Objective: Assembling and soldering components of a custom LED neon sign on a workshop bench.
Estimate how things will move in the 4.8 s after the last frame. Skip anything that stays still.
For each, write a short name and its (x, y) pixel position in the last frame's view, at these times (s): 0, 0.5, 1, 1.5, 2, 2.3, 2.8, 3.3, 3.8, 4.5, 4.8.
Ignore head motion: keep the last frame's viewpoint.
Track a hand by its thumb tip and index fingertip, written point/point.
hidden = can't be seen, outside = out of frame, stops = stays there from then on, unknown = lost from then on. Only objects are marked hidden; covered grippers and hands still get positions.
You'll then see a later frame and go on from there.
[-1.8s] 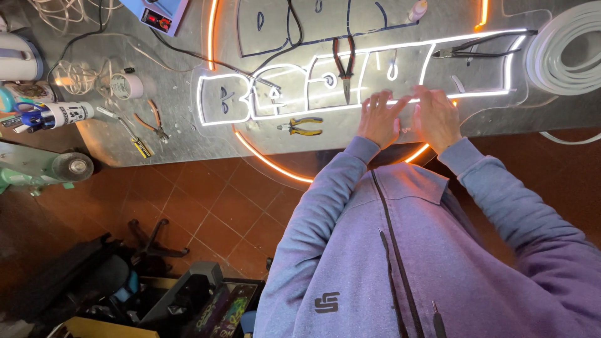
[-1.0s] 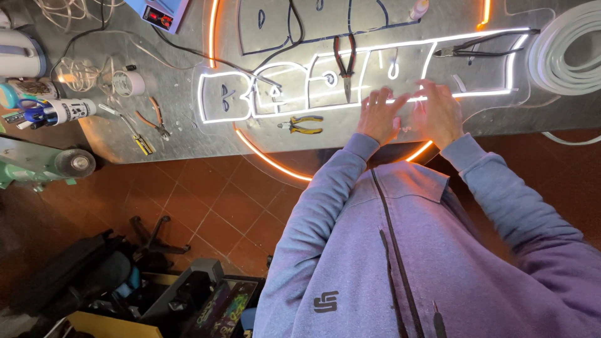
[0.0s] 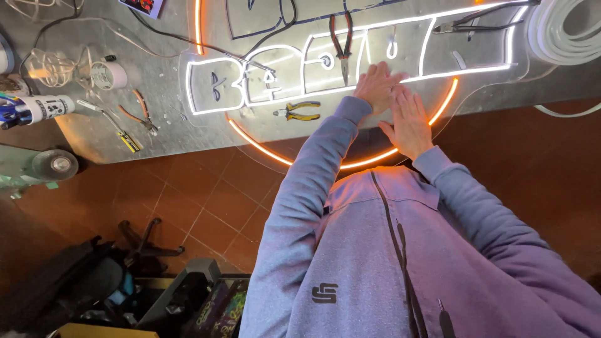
left hand: (399, 86)/(406, 77) (415, 92)/(406, 77) (412, 94)/(405, 78) (411, 94)/(404, 78) (411, 95)/(404, 77) (411, 95)/(404, 78) (411, 94)/(405, 77) (409, 95)/(403, 78) (409, 95)/(403, 77) (406, 97)/(404, 79) (405, 98)/(403, 80)
right hand: (378, 121)/(392, 94) (355, 132)/(365, 127) (350, 135)/(342, 109) (363, 123)/(362, 102) (365, 120)/(366, 101) (367, 120)/(367, 107) (372, 112)/(380, 116) (370, 120)/(381, 127) (355, 141)/(367, 136) (359, 147)/(372, 116) (354, 153)/(359, 124)

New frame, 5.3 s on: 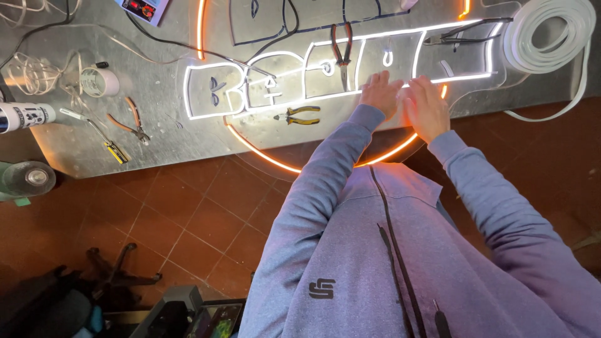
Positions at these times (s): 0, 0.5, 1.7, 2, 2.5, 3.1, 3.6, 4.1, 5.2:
left hand: (395, 96)/(401, 85) (382, 91)/(390, 85) (387, 89)/(382, 87) (389, 89)/(383, 89) (387, 89)/(382, 89) (388, 90)/(384, 90) (386, 89)/(380, 90) (380, 93)/(375, 90) (387, 96)/(395, 87)
right hand: (406, 99)/(408, 84) (405, 88)/(407, 83) (400, 92)/(394, 82) (399, 93)/(392, 83) (408, 95)/(396, 87) (394, 92)/(392, 84) (412, 90)/(409, 83) (406, 94)/(403, 85) (404, 90)/(399, 85)

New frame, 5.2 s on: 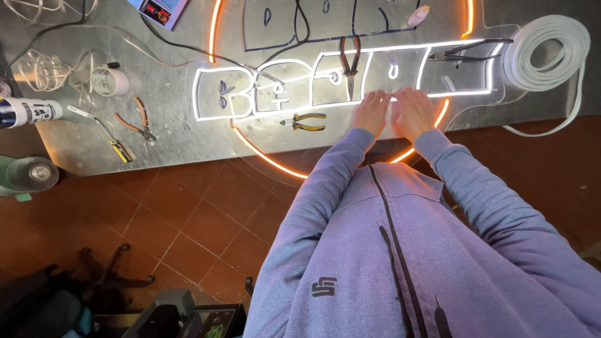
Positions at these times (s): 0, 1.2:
left hand: (381, 107)/(389, 99) (392, 114)/(390, 90)
right hand: (398, 102)/(393, 97) (452, 176)/(453, 159)

